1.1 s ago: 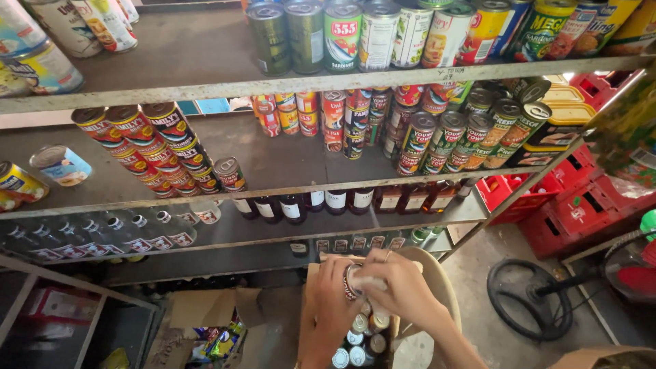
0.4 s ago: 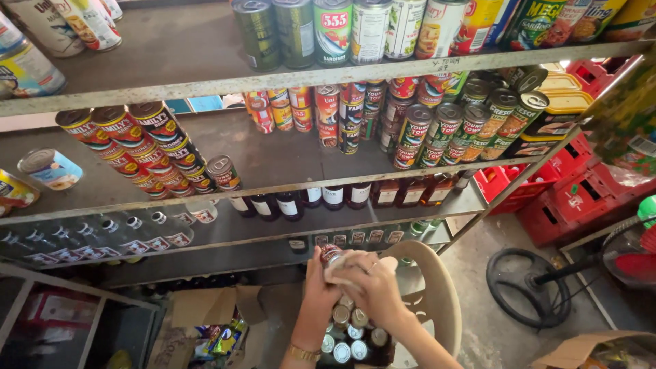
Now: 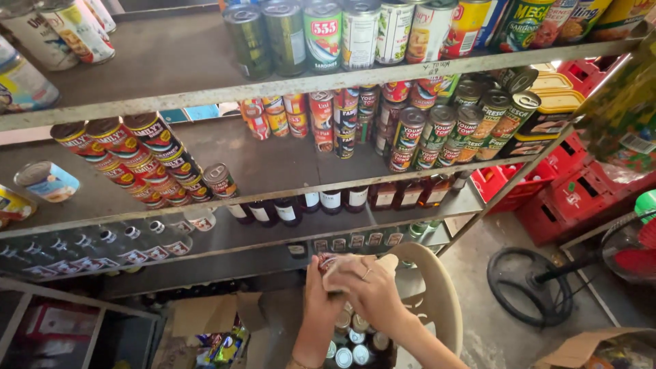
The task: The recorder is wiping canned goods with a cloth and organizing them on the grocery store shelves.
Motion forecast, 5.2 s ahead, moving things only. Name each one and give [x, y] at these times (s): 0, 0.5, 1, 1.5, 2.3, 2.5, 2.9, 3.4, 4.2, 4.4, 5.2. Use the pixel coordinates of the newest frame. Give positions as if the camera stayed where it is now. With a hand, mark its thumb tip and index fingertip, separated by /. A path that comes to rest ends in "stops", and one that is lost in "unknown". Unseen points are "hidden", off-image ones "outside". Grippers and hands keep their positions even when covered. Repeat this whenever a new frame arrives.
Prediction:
red Young's Town sardine can: [329, 265] [334, 265] [332, 267] [329, 274] [333, 265] [331, 257] [350, 274] [330, 250] [327, 252] [341, 268] [348, 268]
beige wiping cloth: [346, 271] [351, 272] [357, 252] [345, 261] [344, 290] [339, 271] [362, 248] [343, 261] [338, 261] [355, 249] [364, 254]
left hand: [316, 257]/[329, 253] [347, 282]/[321, 252] [321, 261]/[332, 251] [298, 260]/[323, 250] [309, 257]/[325, 250] [312, 259]/[333, 253] [325, 261]/[342, 254] [340, 277]/[321, 243] [321, 259]/[323, 244] [315, 255]/[336, 249] [326, 254]/[333, 249]
right hand: [349, 287]/[338, 276] [361, 286]/[347, 274] [357, 263]/[349, 245] [340, 255]/[335, 249] [349, 274]/[353, 242] [339, 273]/[347, 234] [355, 235]/[347, 224] [348, 284]/[337, 258] [343, 263]/[348, 230] [359, 242]/[358, 216] [368, 231]/[346, 236]

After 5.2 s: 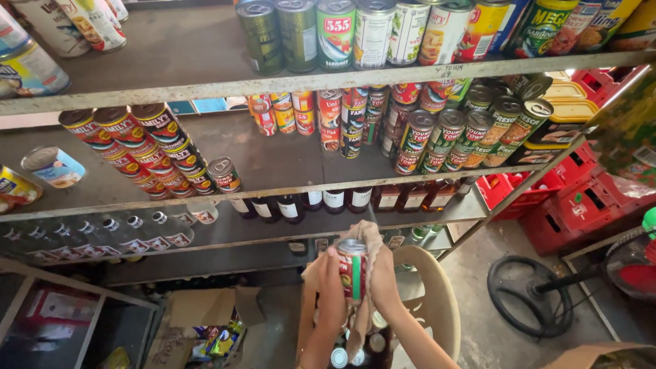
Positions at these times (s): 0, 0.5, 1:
red Young's Town sardine can: [352, 270] [353, 260] [340, 249]
beige wiping cloth: [369, 256] [373, 257] [351, 264]
right hand: [374, 234]/[351, 237] [364, 250]/[365, 234] [350, 258]/[361, 230]

